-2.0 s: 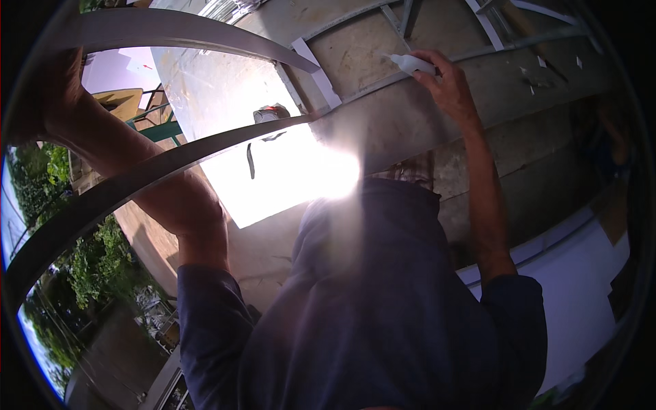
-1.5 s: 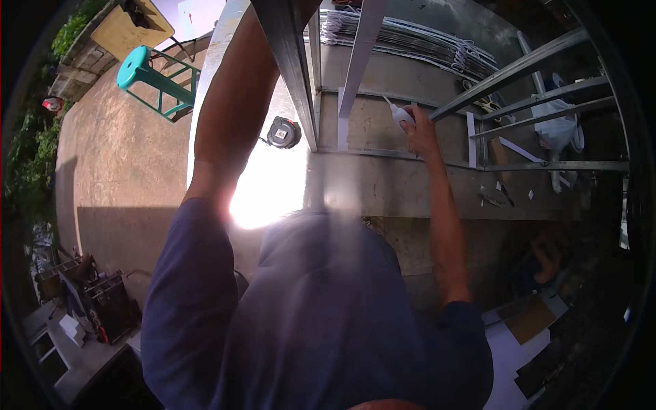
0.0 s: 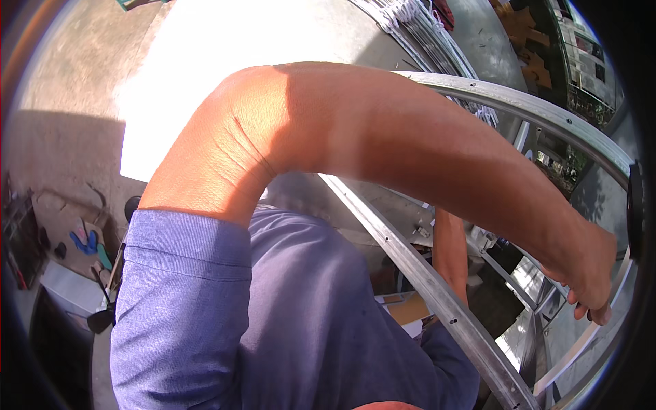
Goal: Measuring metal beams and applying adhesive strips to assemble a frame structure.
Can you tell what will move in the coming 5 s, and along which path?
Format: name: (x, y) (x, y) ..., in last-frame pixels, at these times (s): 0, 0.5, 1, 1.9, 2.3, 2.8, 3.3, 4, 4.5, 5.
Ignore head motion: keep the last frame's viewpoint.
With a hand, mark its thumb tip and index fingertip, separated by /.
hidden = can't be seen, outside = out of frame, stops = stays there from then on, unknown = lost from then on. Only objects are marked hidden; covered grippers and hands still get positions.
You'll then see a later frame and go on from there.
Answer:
small white glue bottle: hidden hidden hidden hidden hidden (413, 158) (365, 187) (353, 192) (358, 191) (358, 194)
left hand: (596, 322)/(578, 317) (588, 325)/(575, 320) (598, 311)/(586, 309) (608, 296)/(598, 296) (607, 300)/(596, 301) (604, 271)/(592, 270) (608, 250)/(592, 251) (623, 206)/(600, 199) (617, 180)/(593, 186) (627, 199)/(610, 195)
right hand: (425, 146)/(422, 131) (422, 152)/(420, 137) (421, 153)/(420, 138) (422, 156)/(421, 141) (426, 163)/(426, 150) (412, 161)/(416, 145) (356, 183)/(366, 173) (343, 186)/(355, 180) stops

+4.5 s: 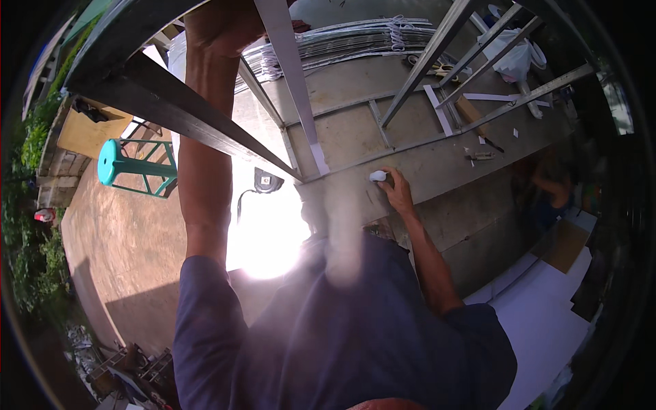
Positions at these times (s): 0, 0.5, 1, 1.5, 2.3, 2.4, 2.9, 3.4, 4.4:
small white glue bottle: (378, 176) (377, 178) (376, 177) (392, 180) (510, 147) (508, 135) (508, 126) stops
long white plastic strip: (494, 97) (494, 97) (494, 97) (494, 97) (494, 97) (494, 97) (497, 100) (501, 105) (500, 114)
left hand: outside outside (169, 115)/(173, 97) (312, 209)/(302, 207) (470, 171)/(469, 167) (478, 157)/(477, 152) (463, 110)/(463, 96) (465, 114)/(466, 108) (473, 120)/(474, 114)
right hand: (381, 183)/(384, 169) (378, 184)/(381, 169) (380, 187)/(377, 169) (381, 192)/(382, 178) (498, 149)/(504, 146) (499, 140)/(504, 136) (505, 135)/(504, 125) (517, 106)/(515, 100) (504, 105)/(501, 101)

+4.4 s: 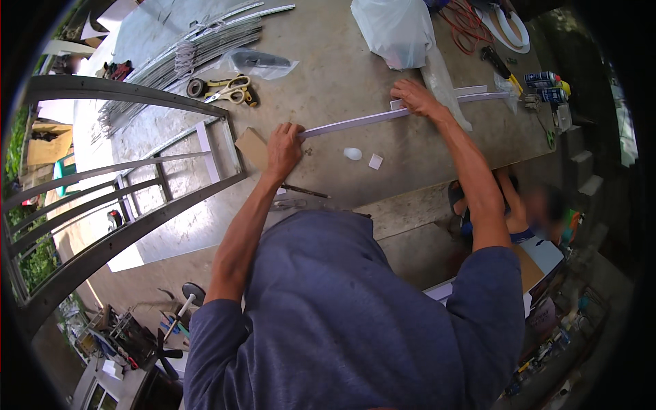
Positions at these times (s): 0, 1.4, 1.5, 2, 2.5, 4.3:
long white plastic strip: (395, 114) (369, 100) (371, 99) (364, 106) (371, 113) (428, 139)
left hand: (301, 140)/(302, 132) (292, 127)/(289, 123) (293, 127)/(290, 122) (292, 137)/(290, 126) (296, 146)/(292, 135) (358, 267)/(369, 267)
right hand: (401, 102)/(394, 96) (380, 101)/(374, 94) (377, 117)/(372, 108) (369, 108)/(364, 97) (381, 109)/(382, 105) (607, 211)/(606, 210)

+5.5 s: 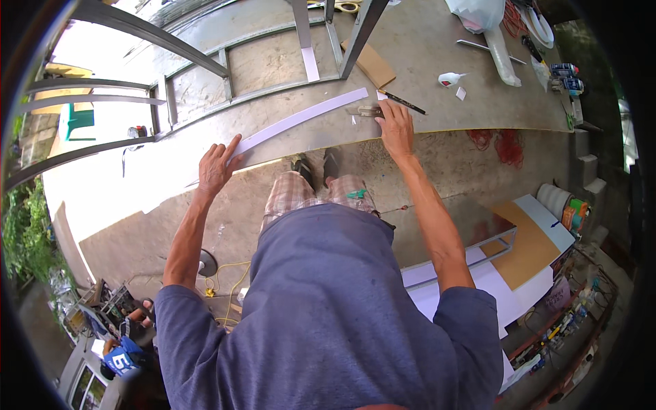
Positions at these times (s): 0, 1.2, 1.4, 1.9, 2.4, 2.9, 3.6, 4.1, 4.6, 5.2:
long white plastic strip: (251, 142) (285, 124) (286, 123) (281, 123) (274, 128) (266, 130) (280, 127) stops
left hand: (241, 156)/(239, 134) (357, 109)/(354, 99) (358, 109)/(354, 98) (356, 109)/(352, 99) (353, 110)/(350, 100) (355, 109)/(352, 98) (359, 108)/(358, 99) (359, 108)/(358, 99) (356, 109)/(352, 99) (356, 110)/(352, 100)
right hand: (380, 117)/(384, 104) (376, 125)/(381, 127) (369, 125)/(377, 126) (365, 126)/(373, 125) (363, 132)/(368, 128) (363, 125)/(369, 124) (365, 124)/(375, 124) (368, 134)/(377, 133) (369, 125)/(375, 130) (364, 127)/(372, 128)

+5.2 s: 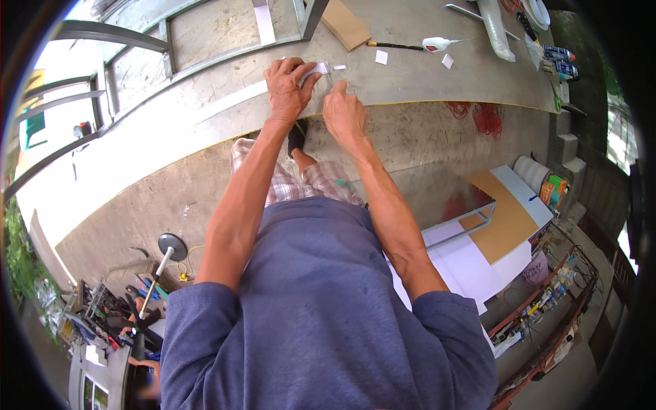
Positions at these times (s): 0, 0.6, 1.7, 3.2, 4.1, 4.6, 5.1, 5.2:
left hand: (320, 76)/(315, 65) (316, 75)/(312, 66) (317, 75)/(315, 67) (311, 76)/(308, 65) (308, 74)/(308, 67) (307, 77)/(307, 66) (302, 81)/(301, 68) (304, 81)/(303, 68)

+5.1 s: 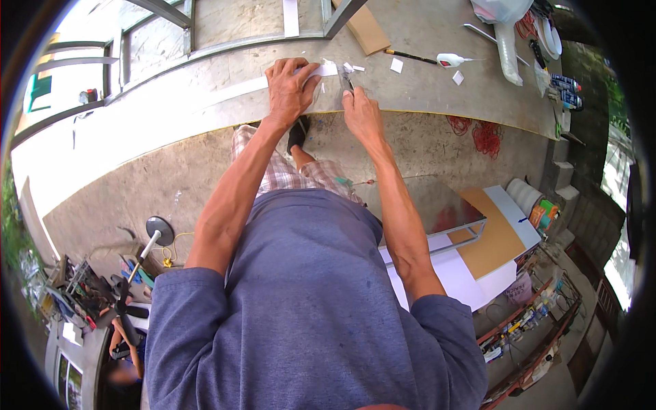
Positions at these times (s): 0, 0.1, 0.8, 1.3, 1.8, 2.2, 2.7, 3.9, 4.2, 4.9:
utility knife: (347, 83) (352, 79) (340, 80) (336, 80) (335, 78) (335, 79) (338, 83) (355, 61) (354, 63) (338, 82)
left hand: (318, 78)/(319, 65) (320, 78)/(321, 65) (320, 78)/(323, 66) (328, 79)/(326, 65) (325, 77)/(323, 64) (326, 77)/(326, 66) (326, 78)/(327, 67) (335, 81)/(340, 71) (331, 82)/(336, 64) (322, 80)/(321, 67)
right hand: (348, 92)/(355, 99) (348, 90)/(355, 96) (341, 92)/(348, 95) (334, 98)/(341, 98) (334, 95)/(340, 94) (331, 95)/(341, 94) (332, 101)/(343, 100) (351, 74)/(359, 71) (350, 73)/(359, 68) (337, 96)/(345, 104)

